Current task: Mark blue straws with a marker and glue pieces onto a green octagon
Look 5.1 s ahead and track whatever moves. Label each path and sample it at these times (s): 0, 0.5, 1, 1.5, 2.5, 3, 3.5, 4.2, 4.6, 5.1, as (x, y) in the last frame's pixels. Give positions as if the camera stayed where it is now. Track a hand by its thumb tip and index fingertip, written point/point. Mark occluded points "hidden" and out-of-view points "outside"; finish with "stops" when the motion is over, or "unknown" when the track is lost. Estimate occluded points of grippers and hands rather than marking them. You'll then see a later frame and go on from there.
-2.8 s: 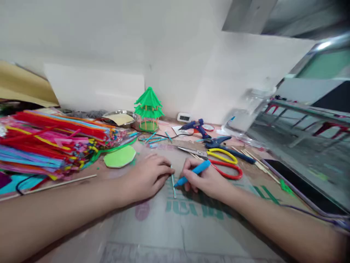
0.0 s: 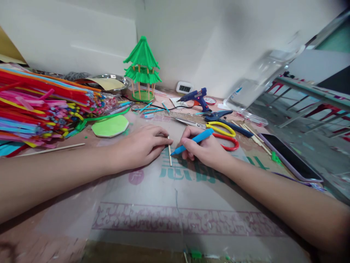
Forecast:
right hand: (176, 141)/(184, 145) (175, 149)/(183, 152) (175, 144)/(182, 146) (179, 140)/(181, 146) (175, 141)/(185, 145) (174, 145)/(184, 150) (174, 146)/(183, 151) (174, 139)/(182, 144) stops

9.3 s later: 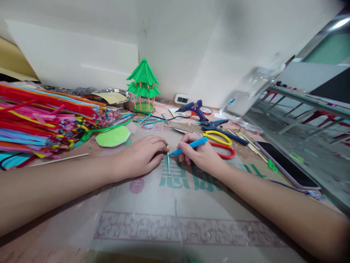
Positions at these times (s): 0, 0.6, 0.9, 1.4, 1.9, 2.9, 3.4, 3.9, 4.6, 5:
blue marker: (189, 147) (189, 150) (188, 153) (188, 155) (188, 157) (188, 156) (188, 156) (188, 146) (188, 152) (189, 146)
right hand: (175, 144)/(180, 149) (174, 149)/(180, 154) (174, 150)/(181, 155) (173, 153)/(181, 158) (173, 154)/(180, 160) (173, 153)/(180, 159) (173, 152)/(180, 158) (173, 144)/(181, 147) (173, 150)/(181, 156) (174, 143)/(181, 149)

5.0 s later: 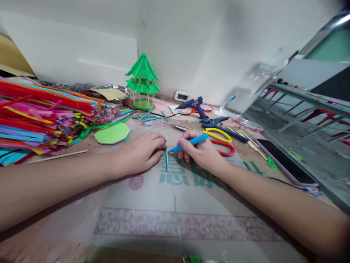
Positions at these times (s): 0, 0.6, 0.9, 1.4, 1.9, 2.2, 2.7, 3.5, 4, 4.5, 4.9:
left hand: (163, 151)/(165, 151) (163, 153)/(168, 152) (173, 171)/(170, 143) (167, 171)/(171, 144) (171, 172)/(173, 141) stops
right hand: (174, 140)/(181, 146) (176, 135)/(183, 140) (179, 132)/(184, 139) (178, 134)/(183, 140) (176, 136)/(181, 141) (175, 137)/(182, 143) (177, 135)/(182, 141) (175, 138)/(181, 143) (176, 136)/(181, 141) (176, 136)/(181, 143) (176, 133)/(181, 138)

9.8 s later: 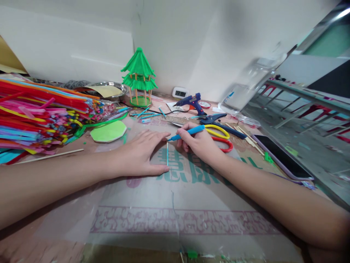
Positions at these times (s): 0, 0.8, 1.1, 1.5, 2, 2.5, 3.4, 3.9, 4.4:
blue marker: (186, 133) (187, 137) (187, 138) (188, 137) (187, 133) (187, 133) (187, 134) (188, 136) (186, 141)
right hand: (175, 128)/(182, 134) (174, 135)/(180, 139) (174, 135)/(180, 140) (174, 135)/(180, 139) (175, 129)/(182, 134) (175, 129)/(180, 133) (174, 130)/(181, 135) (173, 133)/(180, 138) (171, 139)/(177, 144)

